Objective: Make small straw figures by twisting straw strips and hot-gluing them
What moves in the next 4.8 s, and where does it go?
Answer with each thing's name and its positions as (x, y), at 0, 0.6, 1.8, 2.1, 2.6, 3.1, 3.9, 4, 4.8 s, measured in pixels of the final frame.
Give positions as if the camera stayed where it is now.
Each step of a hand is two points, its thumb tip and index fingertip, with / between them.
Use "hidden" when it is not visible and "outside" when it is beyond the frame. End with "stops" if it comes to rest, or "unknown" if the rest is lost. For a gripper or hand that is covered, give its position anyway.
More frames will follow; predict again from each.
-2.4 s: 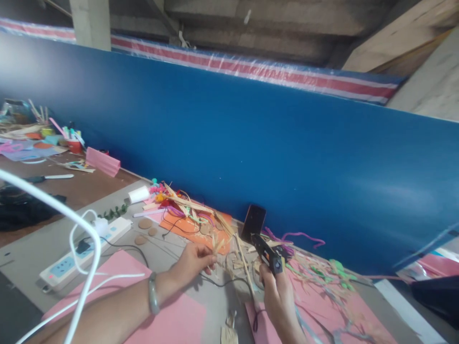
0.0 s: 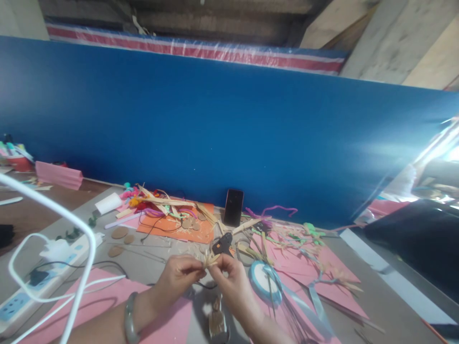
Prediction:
small spiky straw figure: (209, 259) (207, 258) (212, 256) (220, 250) (219, 250) (219, 251) (214, 254) (212, 256) (210, 259)
left hand: (207, 270)/(207, 279) (206, 268)/(205, 275) (207, 271)/(204, 266) (196, 251)/(194, 264) (192, 243)/(190, 259) (199, 254)/(190, 263) (202, 259)/(204, 258) (205, 266)/(207, 263) (206, 275)/(205, 271)
right hand: (211, 264)/(214, 276) (209, 262)/(207, 274) (211, 262)/(212, 269) (217, 256)/(218, 263) (216, 258)/(216, 264) (216, 258)/(216, 264) (213, 263)/(214, 270) (211, 265)/(213, 273) (208, 267)/(211, 276)

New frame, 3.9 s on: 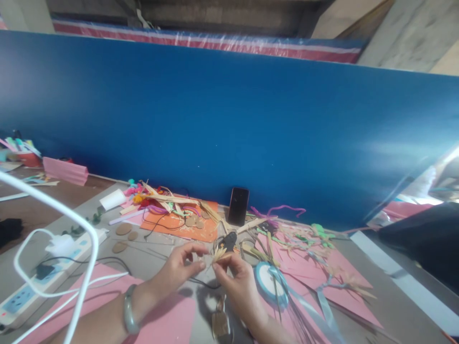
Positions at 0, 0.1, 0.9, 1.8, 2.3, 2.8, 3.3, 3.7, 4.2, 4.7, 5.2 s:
small spiky straw figure: (218, 254) (216, 257) (214, 260) (211, 260) (214, 263) (215, 265) (211, 256) (211, 262) (209, 264) (210, 259) (214, 273)
left hand: (206, 260)/(207, 258) (209, 267)/(211, 263) (210, 276)/(208, 271) (208, 269)/(204, 271) (211, 268)/(209, 272) (205, 266)/(205, 271) (200, 256)/(204, 260) (203, 260)/(205, 265) (204, 262)/(204, 266) (204, 261)/(203, 266) (212, 279)/(209, 282)
right hand: (217, 263)/(218, 271) (215, 265)/(217, 274) (212, 268)/(214, 277) (211, 271)/(212, 271) (218, 257)/(217, 267) (220, 256)/(223, 270) (212, 264)/(216, 281) (207, 266)/(215, 283) (202, 270)/(213, 283) (218, 260)/(220, 275) (219, 265)/(220, 270)

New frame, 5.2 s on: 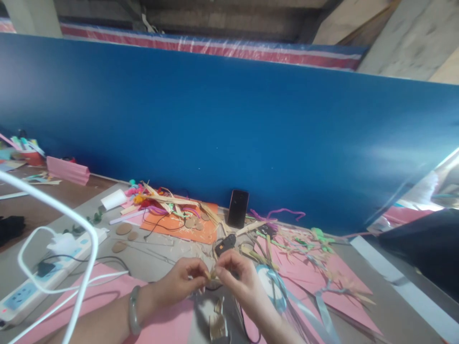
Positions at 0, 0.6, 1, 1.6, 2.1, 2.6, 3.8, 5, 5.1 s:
small spiky straw figure: (213, 274) (215, 283) (215, 291) (209, 269) (209, 258) (208, 256) (207, 259) (210, 270) (209, 264)
left hand: (211, 280)/(208, 284) (212, 289)/(209, 290) (215, 297)/(212, 300) (210, 278)/(207, 279) (208, 266)/(205, 269) (205, 261)/(202, 267) (205, 263)/(201, 265) (209, 271)/(205, 276) (207, 266)/(202, 271)
right hand: (218, 266)/(218, 271) (218, 267)/(216, 266) (215, 272)/(216, 281) (216, 261)/(217, 272) (217, 258)/(219, 270) (212, 265)/(213, 254) (213, 264)/(215, 263) (221, 254)/(216, 257) (219, 258)/(218, 251)

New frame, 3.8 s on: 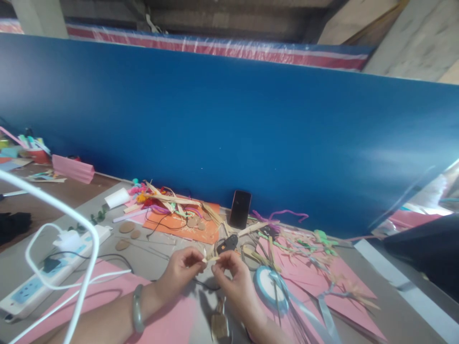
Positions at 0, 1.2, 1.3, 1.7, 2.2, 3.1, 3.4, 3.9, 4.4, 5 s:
small spiky straw figure: (209, 259) (212, 270) (211, 264) (209, 260) (209, 260) (206, 262) (209, 266) (209, 271) (212, 284) (214, 296)
left hand: (207, 262)/(202, 265) (210, 271)/(207, 276) (209, 266)/(204, 270) (210, 264)/(203, 267) (210, 264)/(203, 269) (211, 266)/(204, 272) (212, 270)/(205, 271) (213, 273)/(206, 273) (214, 288)/(209, 285) (212, 302)/(212, 303)
right hand: (215, 264)/(217, 263) (223, 254)/(218, 257) (221, 258)/(220, 252) (215, 261)/(218, 278) (213, 263)/(217, 278) (216, 264)/(218, 275) (215, 262)/(216, 262) (217, 260)/(222, 275) (216, 265)/(218, 274) (210, 278)/(216, 289)

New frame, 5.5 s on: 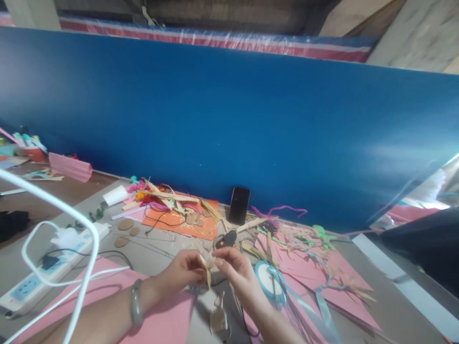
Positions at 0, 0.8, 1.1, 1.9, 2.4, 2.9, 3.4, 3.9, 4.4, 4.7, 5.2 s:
small spiky straw figure: (208, 267) (207, 257) (206, 253) (208, 248) (208, 252) (215, 246) (211, 249) (206, 254) stops
left hand: (211, 275)/(206, 272) (210, 266)/(203, 271) (210, 261)/(205, 265) (207, 259)/(205, 265) (208, 263)/(202, 266) (200, 243)/(197, 250) (206, 259)/(204, 252) (208, 261)/(203, 270) stops
right hand: (217, 257)/(213, 257) (215, 258)/(216, 269) (214, 260)/(215, 262) (206, 263)/(206, 274) (203, 263)/(203, 274) (213, 258)/(213, 268) (209, 261)/(209, 271) (206, 266)/(205, 278) (204, 268)/(200, 279) (203, 269)/(199, 281) (203, 270)/(196, 278)

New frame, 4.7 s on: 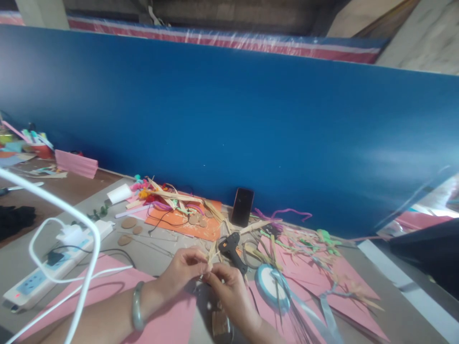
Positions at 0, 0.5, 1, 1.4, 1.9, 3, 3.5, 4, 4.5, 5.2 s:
right hand: (206, 271)/(202, 283) (206, 272)/(199, 280) (210, 273)/(205, 279) (215, 264)/(213, 273) (215, 267)/(213, 279) (211, 268)/(213, 278) (213, 269)/(210, 278) (211, 271)/(210, 278) (213, 272)/(205, 264) (232, 257)/(231, 237)

